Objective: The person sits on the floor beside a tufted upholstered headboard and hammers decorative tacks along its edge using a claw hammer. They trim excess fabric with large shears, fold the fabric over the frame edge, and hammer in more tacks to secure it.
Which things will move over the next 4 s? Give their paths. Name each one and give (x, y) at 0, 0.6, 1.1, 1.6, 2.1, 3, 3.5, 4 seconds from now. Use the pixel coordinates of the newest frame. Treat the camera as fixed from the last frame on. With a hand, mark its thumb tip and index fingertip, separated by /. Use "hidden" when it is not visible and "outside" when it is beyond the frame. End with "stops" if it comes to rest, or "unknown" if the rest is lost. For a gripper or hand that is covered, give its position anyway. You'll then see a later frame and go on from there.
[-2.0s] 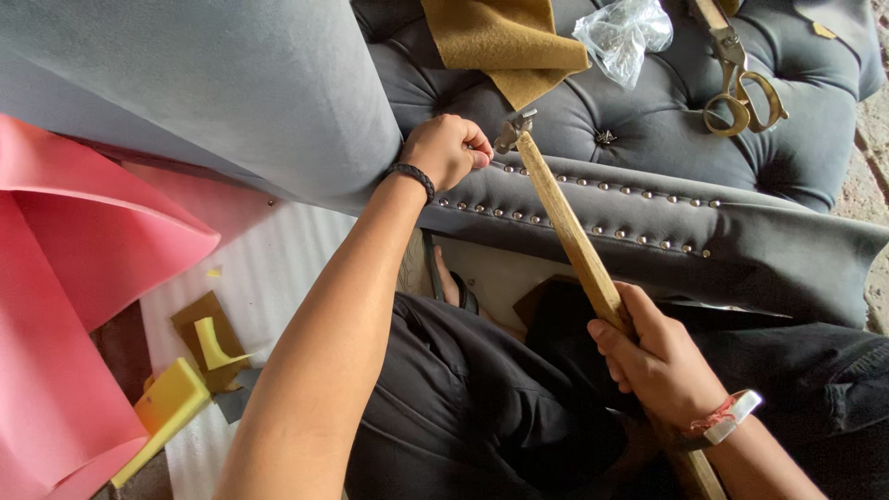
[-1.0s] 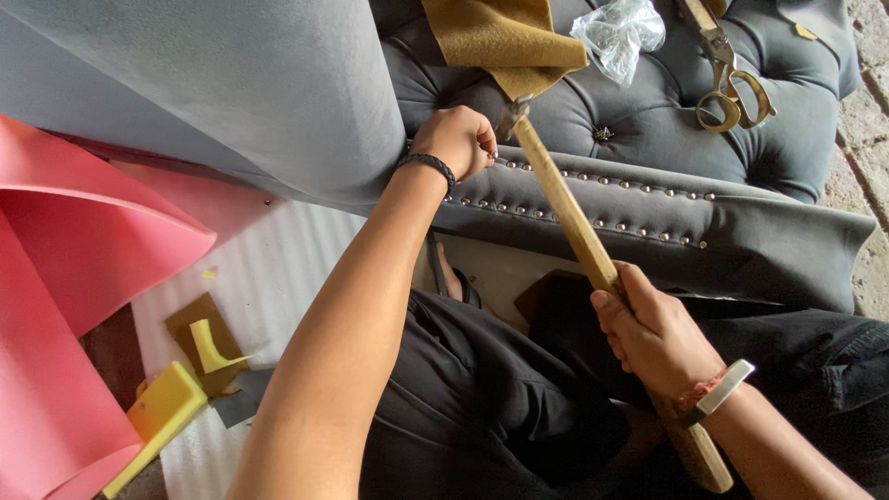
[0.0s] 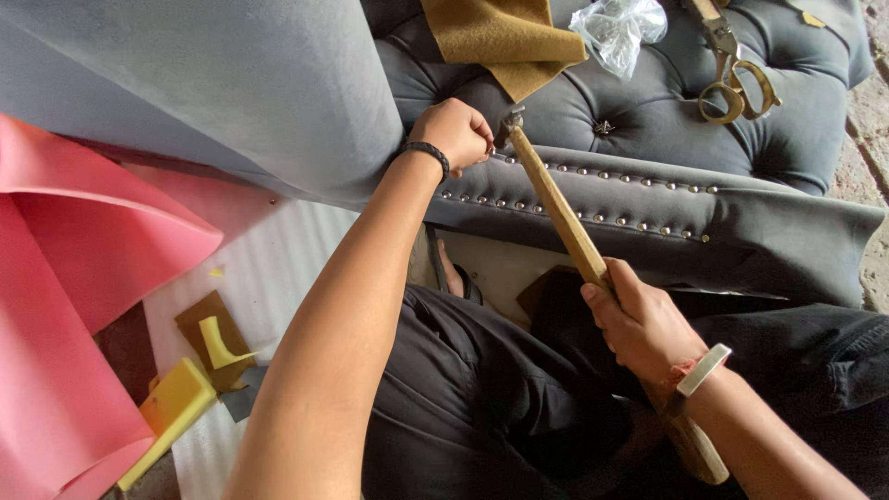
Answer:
wooden-handled hammer: (606, 292) (604, 269) (619, 275) (599, 292) (637, 213) (614, 259) (616, 291) (619, 230)
left hand: (480, 152)/(490, 149) (468, 134)/(488, 151) (456, 127)/(470, 128) (452, 125)/(474, 124) (454, 122)/(477, 122) (452, 122)/(477, 121) stops
right hand: (581, 295)/(595, 298) (591, 282)/(603, 269) (590, 285)/(603, 273) (579, 293)/(608, 300) (613, 257)/(619, 244) (600, 288)/(622, 266) (583, 293)/(613, 279) (619, 283)/(632, 255)

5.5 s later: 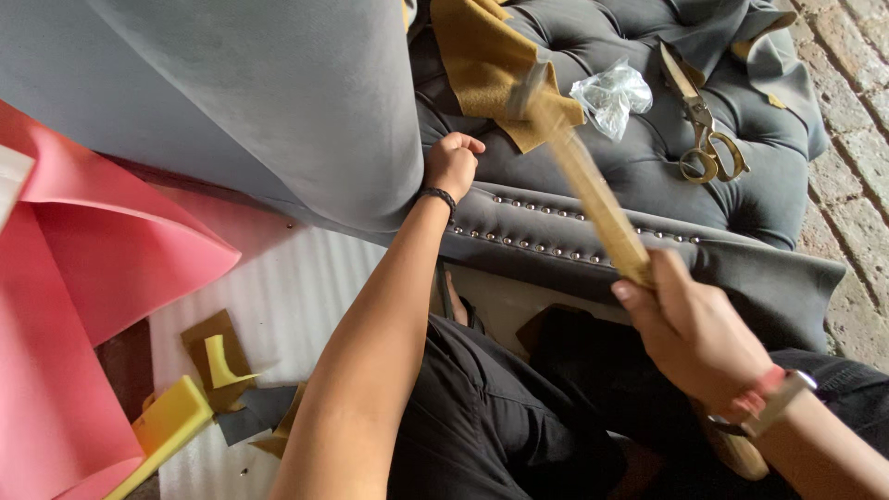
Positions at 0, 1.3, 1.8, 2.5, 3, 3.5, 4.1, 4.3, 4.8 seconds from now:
wooden-handled hammer: (636, 271) (595, 268) (584, 278) (615, 262) (605, 273) (613, 242) (599, 251) (581, 272) (561, 308)
silver decorative tack: hidden hidden hidden hidden hidden (567, 269) (505, 208) (437, 188) (449, 199)
left hand: (467, 160)/(481, 150) (465, 276)/(462, 277) (433, 307)/(432, 298) (511, 218)/(510, 220) (533, 188)/(535, 180) (566, 271)/(567, 265) (491, 210)/(494, 207) (446, 193)/(443, 189) (448, 201)/(445, 198)
right hand: (608, 278)/(625, 254) (571, 292)/(575, 287) (559, 296)/(561, 291) (586, 270)/(588, 264) (580, 273)/(575, 274) (580, 268)/(572, 275) (569, 275)/(566, 280) (560, 290)/(554, 288) (545, 323)/(539, 303)

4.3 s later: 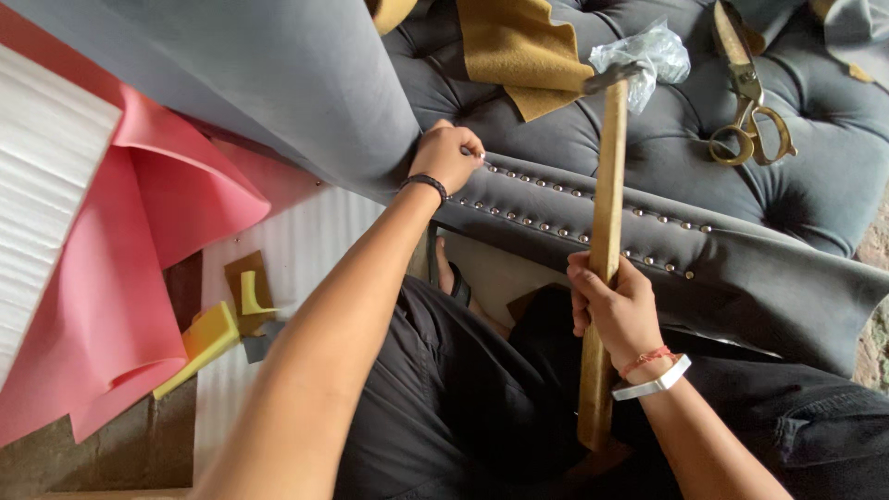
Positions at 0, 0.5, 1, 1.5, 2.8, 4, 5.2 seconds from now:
wooden-handled hammer: (604, 253) (575, 288) (567, 263) (518, 146) (596, 292) (586, 295) (583, 299)
silver decorative tack: (469, 151) (481, 161) (474, 155) (479, 160) (483, 167) (493, 163) (491, 165)
left hand: (479, 157)/(476, 153) (479, 165)/(477, 163) (474, 160)/(471, 158) (481, 168)/(488, 157) (479, 167)/(478, 169) (501, 168)/(500, 164) (483, 164)/(493, 162)
right hand: (577, 269)/(573, 266) (553, 301)/(554, 281) (540, 270)/(545, 285) (502, 159)/(502, 168) (572, 315)/(576, 286) (570, 280)/(584, 287) (568, 298)/(573, 305)

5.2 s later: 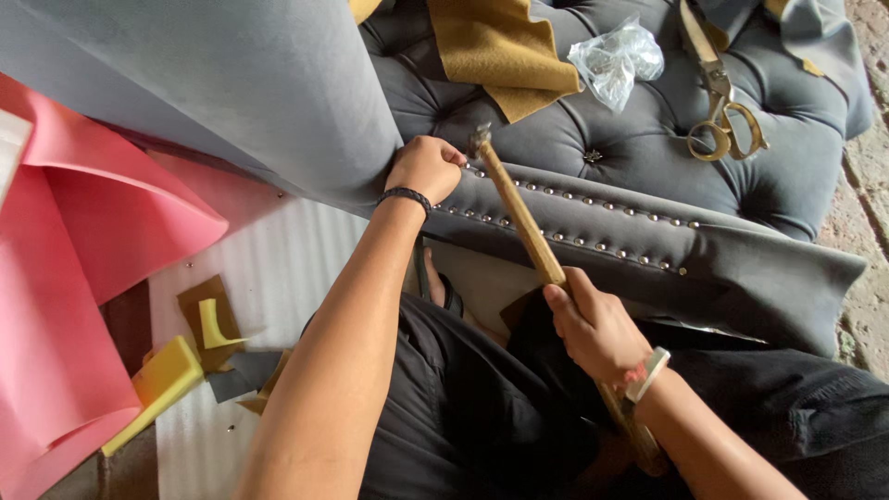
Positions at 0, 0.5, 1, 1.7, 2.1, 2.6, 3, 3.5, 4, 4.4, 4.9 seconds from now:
wooden-handled hammer: (563, 294) (560, 294) (573, 271) (614, 270) (613, 288) (626, 235) (587, 265) (557, 316) (643, 188) (620, 186) (628, 172)
silver decorative tack: hidden hidden hidden hidden hidden hidden hidden hidden hidden (566, 160) (547, 139)
left hand: (452, 164)/(460, 161) (450, 167)/(459, 157) (436, 193)/(442, 155) (449, 181)/(452, 169) (446, 182)/(451, 167) (439, 181)/(443, 161) (438, 186)/(442, 153) (434, 187)/(439, 155) (561, 164)/(558, 165) (555, 159)/(553, 161) (559, 142)/(558, 145)
right hand: (550, 295)/(553, 301) (548, 295)/(550, 304) (572, 292)/(561, 272) (572, 257)/(595, 250) (591, 271)/(587, 289) (621, 253)/(595, 250) (579, 285)/(570, 274) (539, 310)/(547, 318) (608, 198)/(610, 214) (590, 195)/(591, 202) (594, 185)/(592, 189)

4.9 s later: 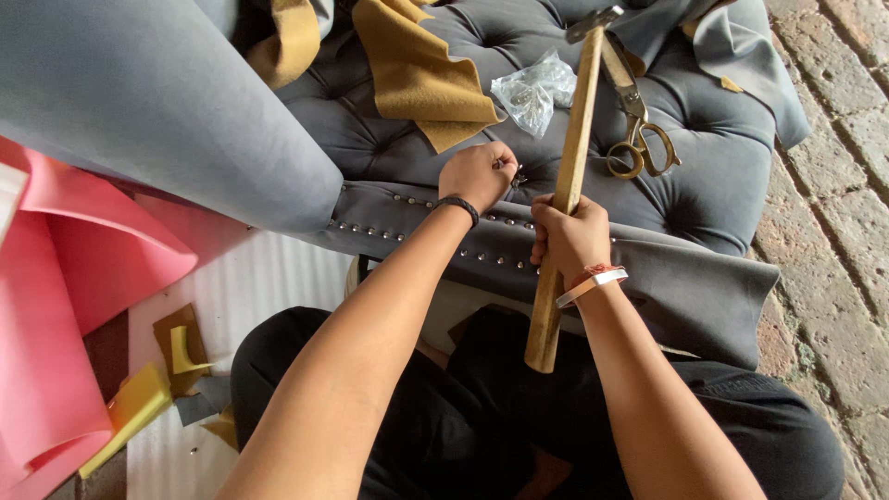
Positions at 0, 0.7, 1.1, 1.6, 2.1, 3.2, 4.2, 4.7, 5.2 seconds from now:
wooden-handled hammer: (568, 192) (573, 167) (570, 164) (561, 173) (559, 168) (538, 170) (510, 187) (506, 189) (498, 267)
silver decorative tack: (500, 164) (521, 180) (512, 162) (526, 180) (525, 185) (508, 208) (384, 189) (381, 189) (395, 184)
left hand: (511, 166)/(512, 168) (515, 175)/(517, 174) (508, 154)/(511, 153) (517, 179)/(527, 179) (517, 184)/(527, 182) (506, 208)/(505, 201) (370, 188)/(373, 195) (368, 186)/(376, 193) (394, 184)/(391, 187)
right hand: (537, 205)/(536, 209) (536, 181)/(536, 187) (537, 182)/(533, 187) (528, 186)/(524, 185) (529, 187)/(523, 188) (516, 199)/(514, 201) (488, 214)/(484, 212) (488, 217)/(481, 213) (480, 282)/(480, 255)

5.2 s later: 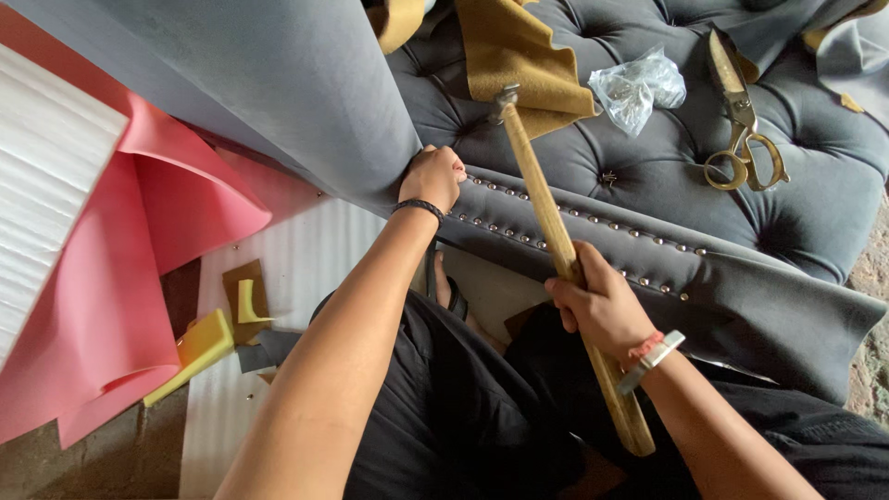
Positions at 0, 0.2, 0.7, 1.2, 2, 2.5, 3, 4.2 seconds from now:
wooden-handled hammer: (569, 271) (573, 288) (557, 293) (553, 286) (564, 297) (555, 298) (550, 278) (582, 291)
silver decorative tack: (463, 172) (463, 177) (471, 183) (469, 171) (461, 172) (464, 170) (464, 171) (482, 174)
left hand: (462, 173)/(458, 175) (459, 176)/(456, 176) (468, 179)/(458, 180) (472, 175)/(462, 174) (458, 167)/(456, 171) (446, 175)/(456, 168) (449, 171)/(457, 169) (457, 210)/(457, 186)
right hand: (549, 284)/(551, 256) (553, 299)/(552, 269) (542, 294)/(537, 282) (539, 272)/(533, 276) (543, 281)/(546, 297) (534, 282)/(545, 304) (540, 282)/(543, 286) (569, 310)/(566, 300)

